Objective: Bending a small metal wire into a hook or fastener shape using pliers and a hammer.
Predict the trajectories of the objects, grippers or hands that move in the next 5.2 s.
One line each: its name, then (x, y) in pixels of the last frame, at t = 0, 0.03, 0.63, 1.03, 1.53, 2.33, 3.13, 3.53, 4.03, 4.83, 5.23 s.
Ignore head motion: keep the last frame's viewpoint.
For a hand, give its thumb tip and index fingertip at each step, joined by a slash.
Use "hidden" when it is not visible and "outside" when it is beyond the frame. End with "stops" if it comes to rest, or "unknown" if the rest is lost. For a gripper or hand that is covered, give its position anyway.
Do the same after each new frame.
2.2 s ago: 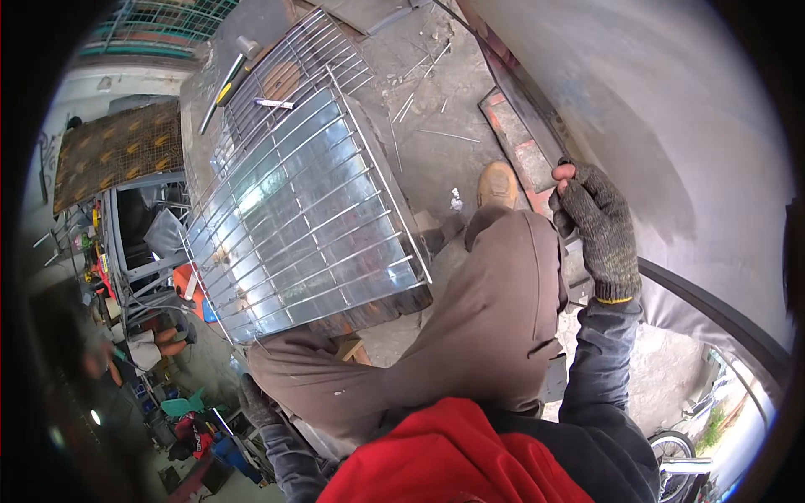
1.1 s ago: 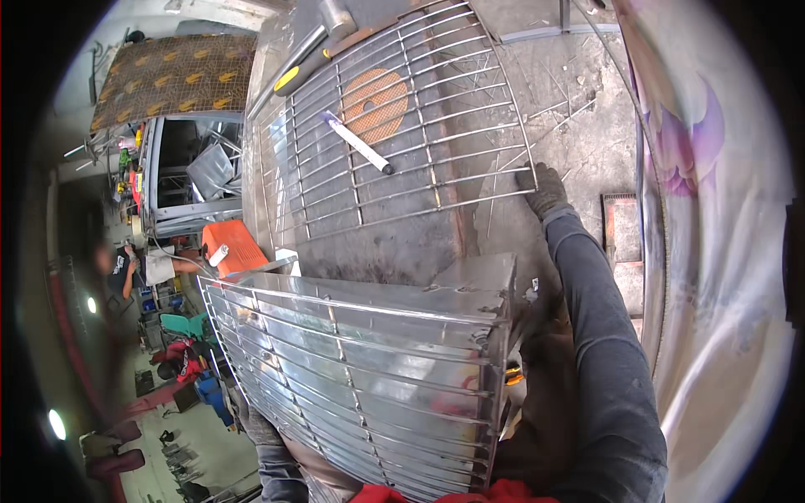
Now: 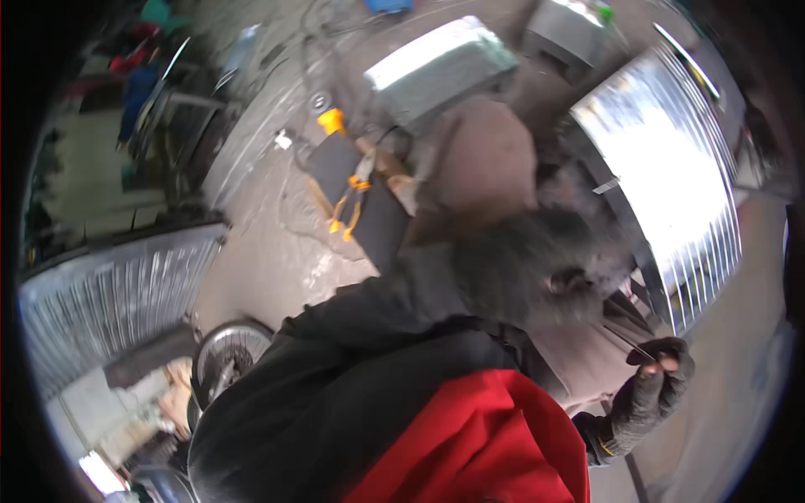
short metal wire: (629, 342) (614, 329) (337, 184) (311, 184) (295, 197) (336, 165) (564, 251) (565, 253) (576, 255) (537, 244) (538, 243)
needle-nose pliers with yellow and black handles: (515, 279) (515, 279) (515, 279) (515, 279) (495, 284) (606, 292) (614, 291) (608, 288) (616, 288) (580, 254) (579, 229)
left hand: (537, 214)/(542, 174) (548, 249)/(560, 209) (351, 184)/(338, 166) (346, 212)/(325, 194) (332, 220)/(309, 202) (375, 183)/(347, 164) (556, 338)/(578, 285) (540, 312)/(559, 281) (552, 309)/(575, 290) (517, 291)/(534, 267) (520, 294)/(542, 265)
right hand: (659, 372)/(662, 359) (635, 346)/(639, 337) (579, 295)/(585, 271) (508, 300)/(508, 290) (497, 285)/(500, 280) (592, 331)/(581, 294) (587, 306)/(591, 279) (583, 297)/(587, 280) (590, 296)/(585, 280) (581, 282)/(597, 248) (578, 251)/(605, 230)

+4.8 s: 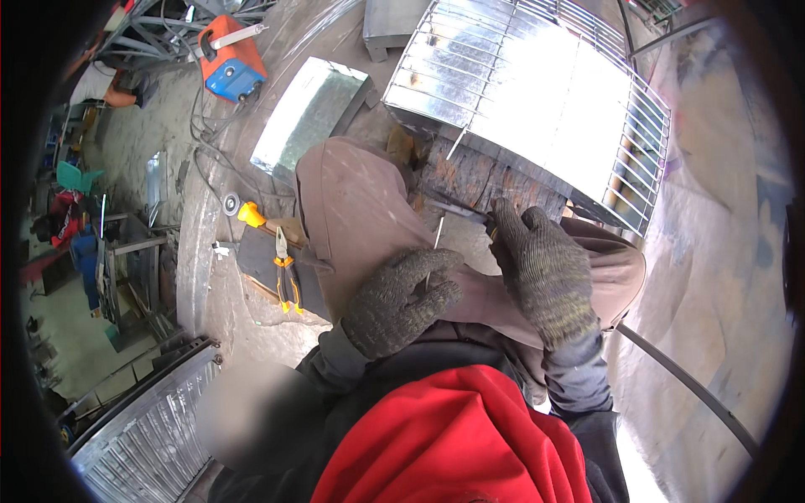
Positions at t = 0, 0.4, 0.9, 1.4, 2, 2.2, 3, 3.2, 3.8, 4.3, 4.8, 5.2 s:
short metal wire: (438, 236) (436, 235) (450, 254) (430, 272) (470, 242) (491, 241) (563, 268) (562, 268) (561, 271) (546, 267) (506, 254) (484, 233)
needle-nose pliers with yellow and black handles: (485, 220) (483, 194) (487, 195) (487, 195) (487, 195) (487, 195) (487, 195) (487, 195) (487, 195) (487, 195) (487, 195) (487, 208)
combination pliers with orange and gray handles: (284, 262) (284, 262) (284, 262) (281, 260) (239, 250) (373, 270) (495, 286) (494, 289) (493, 285) (481, 283) (436, 289) (414, 274)
left hand: (442, 289)/(447, 258) (445, 290)/(452, 252) (463, 334)/(481, 275) (305, 275)/(276, 261) (231, 276)/(249, 250) (337, 312)/(375, 252) (463, 333)/(479, 283) (463, 335)/(482, 282) (464, 333)/(481, 278) (465, 329)/(476, 269) (430, 334)/(428, 280) (423, 334)/(425, 280)
right hand: (505, 245)/(501, 204) (495, 214)/(509, 178) (466, 294)/(467, 279) (457, 293)/(452, 276) (476, 283)/(470, 262) (491, 278)/(485, 260) (572, 302)/(563, 286) (572, 302)/(563, 286) (572, 301)/(562, 288) (563, 293)/(552, 283) (527, 240)/(542, 217) (511, 239)/(516, 192)

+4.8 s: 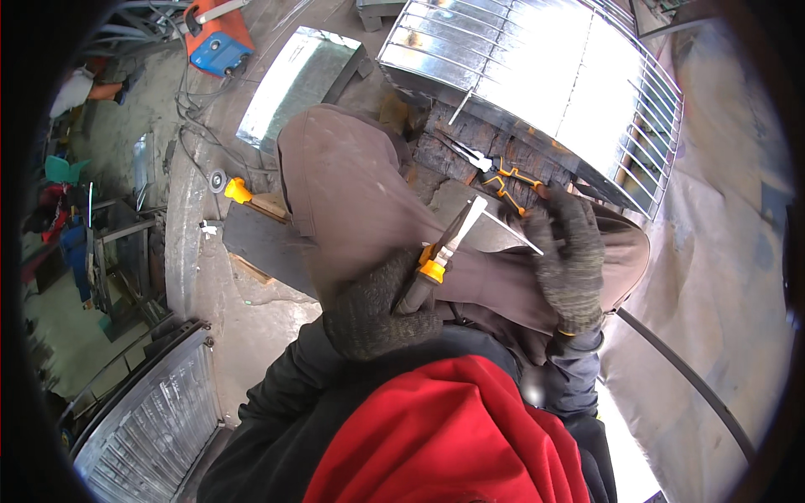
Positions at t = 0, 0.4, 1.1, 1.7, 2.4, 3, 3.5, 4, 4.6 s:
short metal wire: (509, 230) (487, 207) (522, 165) (514, 144) (555, 192) (590, 212) (517, 167) (508, 165) (506, 166)
needle-nose pliers with yellow and black handles: (489, 166) (489, 180) (557, 241) (535, 214) (478, 225) (419, 216) (277, 245) (270, 242) hidden
combination pliers with orange and gray handles: (433, 267) (411, 251) (466, 235) (452, 233) (496, 270) (543, 299) (521, 227) (512, 218) (540, 265)
left hand: (426, 315)/(424, 257) (419, 316)/(422, 257) (474, 295)/(465, 239) (473, 283)/(473, 246) (508, 299)/(503, 246) (445, 283)/(437, 259) (301, 261)/(295, 262) (286, 260)/(277, 256) (525, 255)/(556, 228)
right hand: (533, 216)/(548, 193) (513, 214)/(520, 164) (530, 289)/(534, 256) (512, 279)/(522, 259) (467, 344)/(505, 286) (508, 335)/(518, 282) (527, 274)/(529, 262) (511, 271)/(512, 260) (529, 281)/(529, 258)

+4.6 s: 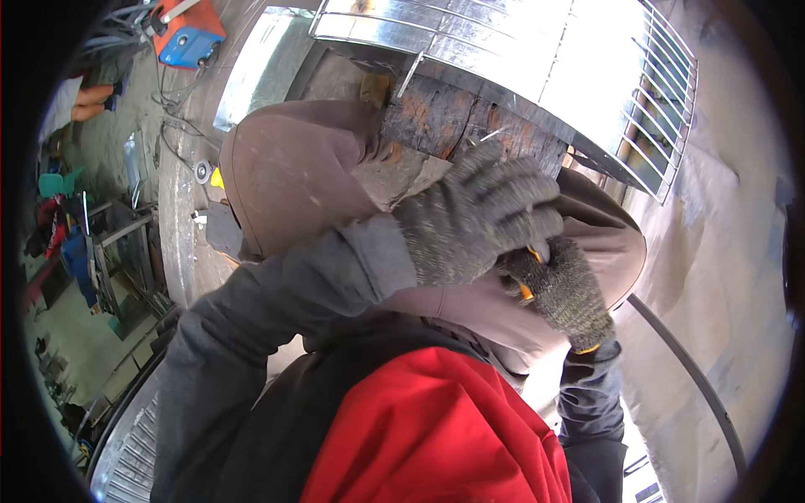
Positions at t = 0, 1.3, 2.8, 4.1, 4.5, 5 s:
short metal wire: (491, 136) (461, 190) (492, 153) (480, 157) (485, 156) (487, 155)
combination pliers with orange and gray handles: (528, 251) (492, 249) (482, 184) (462, 180) (463, 174) (476, 186)
left hand: (511, 239)/(547, 209) (471, 179)/(494, 168) (506, 247)/(527, 238) (503, 246)/(511, 240) (492, 244)/(511, 243) (504, 249)/(521, 234)
right hand: (518, 266)/(520, 239) (520, 293)/(514, 250) (494, 269)/(494, 247) (482, 266)/(467, 255) (493, 265)/(470, 263) (498, 248)/(473, 253)

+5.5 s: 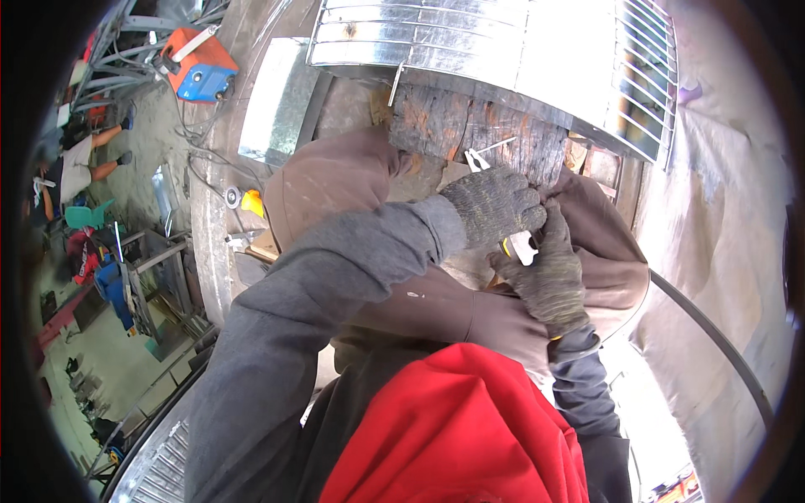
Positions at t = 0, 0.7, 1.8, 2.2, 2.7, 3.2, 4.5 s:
short metal wire: (496, 145) (492, 144) (475, 156) (476, 156) (482, 146) (492, 144) (484, 129)
combination pliers with orange and gray handles: (487, 172) (488, 205) (497, 180) (497, 180) (505, 178) (510, 181) (485, 189)
left hand: (518, 228)/(529, 216) (462, 163)/(466, 149) (448, 150)/(456, 147) (449, 151)/(456, 147) (452, 146)/(460, 144) (460, 147)/(462, 139) (440, 159)/(455, 137)
right hand: (502, 248)/(540, 198) (487, 243)/(510, 229) (503, 235)/(495, 222) (507, 239)/(492, 217) (517, 242)/(501, 216) (525, 244)/(505, 211) (488, 234)/(492, 211)

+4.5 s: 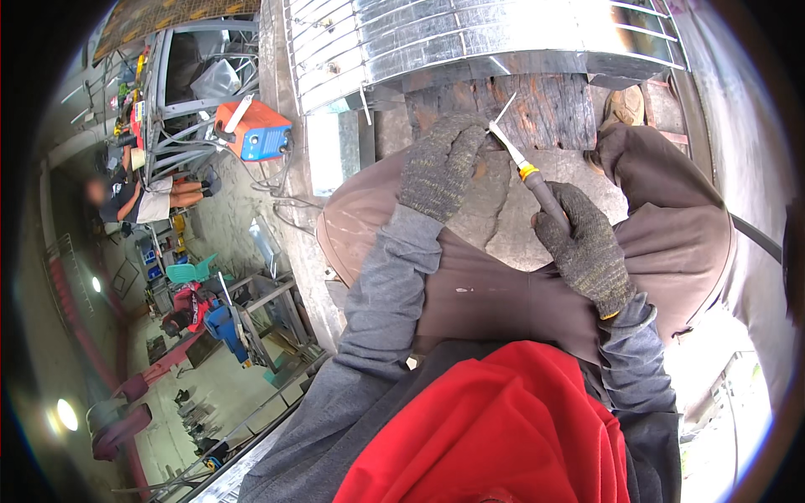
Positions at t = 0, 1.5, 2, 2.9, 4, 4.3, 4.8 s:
left hand: (474, 154)/(479, 128) (479, 141)/(479, 129) (480, 144)/(481, 133) (482, 152)/(484, 135) (560, 166)/(559, 177) (558, 169)/(556, 180) (559, 173)/(549, 182)
right hand: (542, 219)/(543, 193) (537, 219)/(542, 204) (535, 217)/(541, 197) (544, 221)/(544, 195) (550, 222)/(559, 221) (554, 221)/(562, 218) (544, 222)/(546, 227)

